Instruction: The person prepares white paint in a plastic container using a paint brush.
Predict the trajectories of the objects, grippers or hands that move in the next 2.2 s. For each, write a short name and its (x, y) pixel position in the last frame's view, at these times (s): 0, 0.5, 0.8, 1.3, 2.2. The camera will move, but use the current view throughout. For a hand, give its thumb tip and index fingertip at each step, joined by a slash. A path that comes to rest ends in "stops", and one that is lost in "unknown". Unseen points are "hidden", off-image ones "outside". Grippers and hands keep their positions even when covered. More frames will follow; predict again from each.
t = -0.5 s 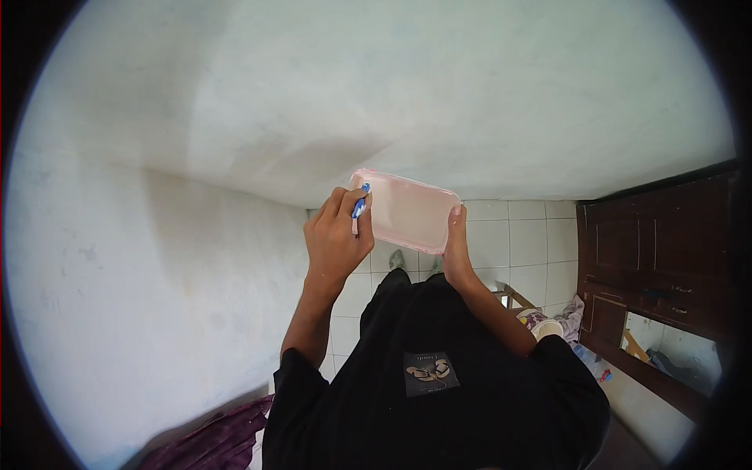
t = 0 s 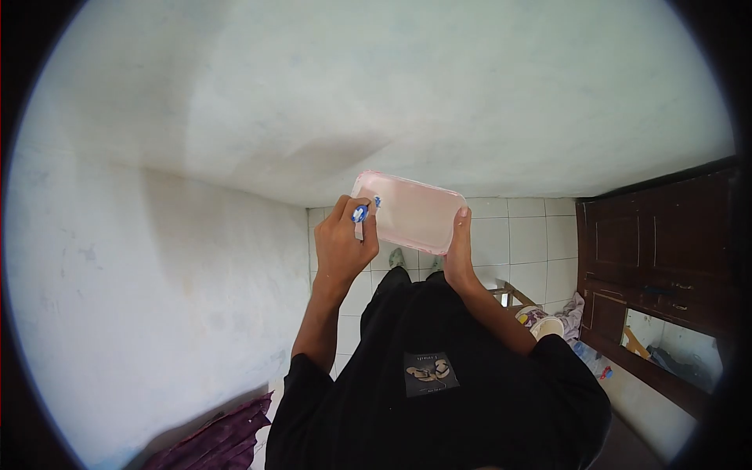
pink plastic container: (409, 214) (399, 212) stops
blue-handled paint brush: (369, 208) (383, 218) (393, 222) (384, 221) (347, 208)
left hand: (368, 212)/(367, 205) (385, 214)/(383, 210) (394, 218)/(392, 214) (384, 214)/(383, 212) (343, 206)/(344, 201)
right hand: (465, 208)/(446, 199) (456, 208)/(439, 203) (450, 209)/(435, 201) stops

